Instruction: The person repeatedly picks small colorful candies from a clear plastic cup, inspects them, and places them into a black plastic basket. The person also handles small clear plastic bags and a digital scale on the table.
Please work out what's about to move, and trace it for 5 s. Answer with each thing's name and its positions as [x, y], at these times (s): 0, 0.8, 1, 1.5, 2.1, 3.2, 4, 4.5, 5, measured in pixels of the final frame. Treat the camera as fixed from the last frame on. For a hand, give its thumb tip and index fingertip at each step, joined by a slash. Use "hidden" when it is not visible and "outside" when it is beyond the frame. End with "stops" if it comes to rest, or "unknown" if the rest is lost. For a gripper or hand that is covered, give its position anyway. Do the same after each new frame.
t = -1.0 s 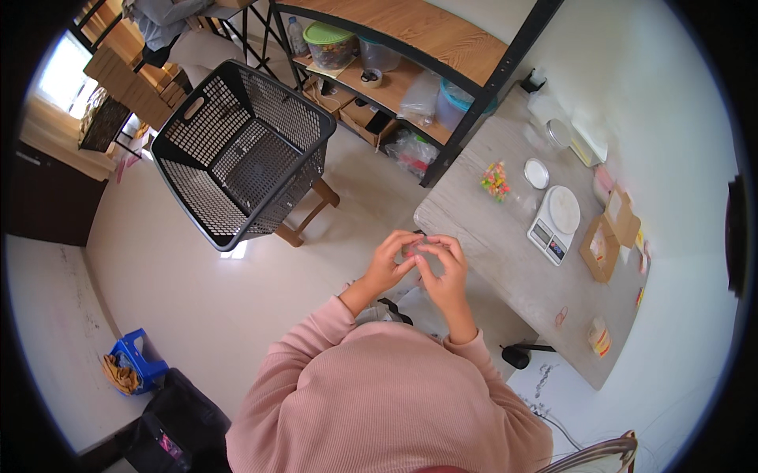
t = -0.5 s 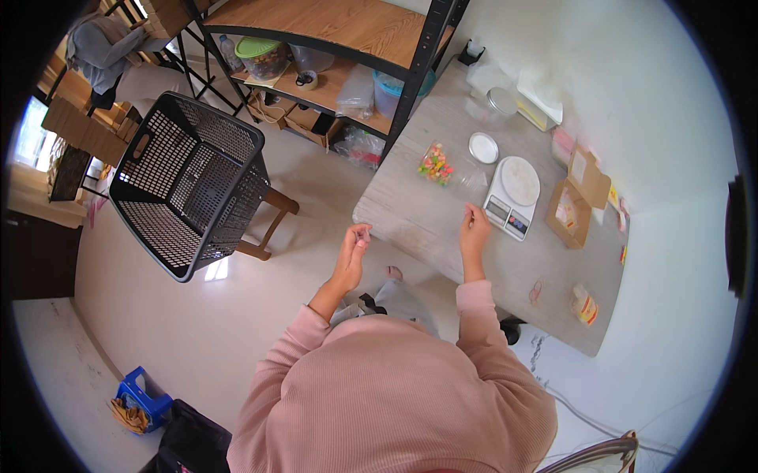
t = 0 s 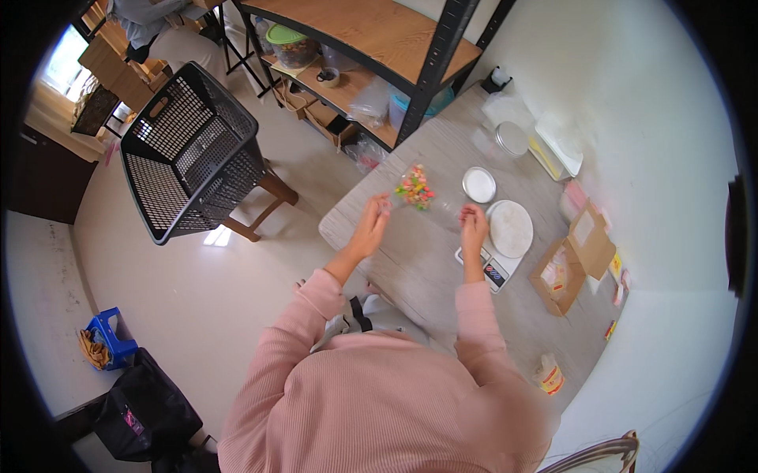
small clear plastic bag: [385, 207] [413, 209] [409, 215] [403, 228] [406, 233] [452, 231] [464, 221] stops
clear plastic cup of colorful candies: [424, 193] [440, 196] [441, 197] [441, 196] [439, 194] [449, 191] stops
handful of colorful candies: hidden hidden hidden [442, 207] [441, 206] [480, 213] [477, 215] [473, 222] [462, 227]
left hand: [386, 215]/[391, 208] [415, 216]/[419, 209] [409, 214]/[416, 208] [391, 213]/[411, 217] [397, 220]/[416, 224] [459, 240]/[465, 214] [466, 234]/[472, 205] [470, 237]/[475, 206] [472, 240]/[479, 209]
right hand: [463, 217]/[457, 213] [442, 214]/[444, 208] [442, 217]/[444, 211] [442, 219]/[441, 208] [442, 213]/[442, 207] [478, 218]/[484, 210] [479, 222]/[485, 214] [484, 227]/[490, 219] [479, 240]/[485, 229]

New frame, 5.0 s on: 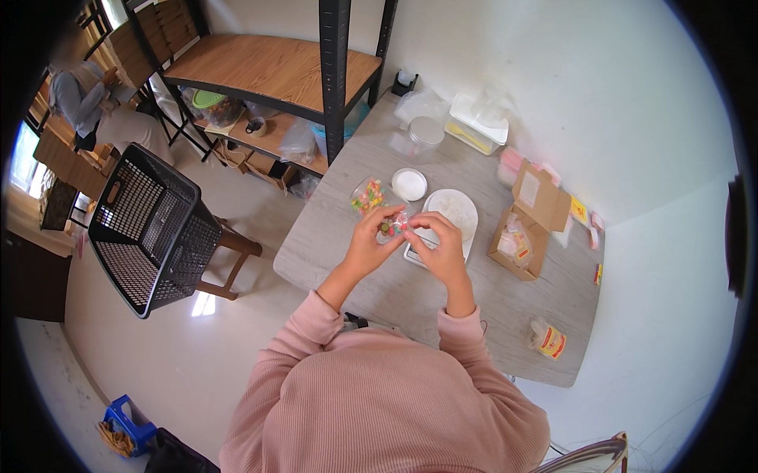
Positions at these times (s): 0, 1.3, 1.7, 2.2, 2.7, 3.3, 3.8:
small clear plastic bag: [393, 225] [172, 225] [173, 197] [150, 220] [110, 231] [143, 241] [141, 234]
handful of colorful candies: [391, 227] [171, 227] [172, 198] [149, 221] [110, 232] [143, 241] [141, 234]
left hand: [405, 236]/[402, 206] [138, 295]/[124, 298] [144, 293]/[134, 295] [138, 319]/[127, 318] [124, 336]/[120, 336] [127, 342]/[125, 348] [119, 336]/[117, 339]
right hand: [410, 233]/[412, 222] [178, 221]/[181, 217] [175, 201]/[178, 198] [155, 214]/[155, 214] [112, 231]/[114, 230] [144, 242]/[147, 239] [144, 245]/[145, 240]

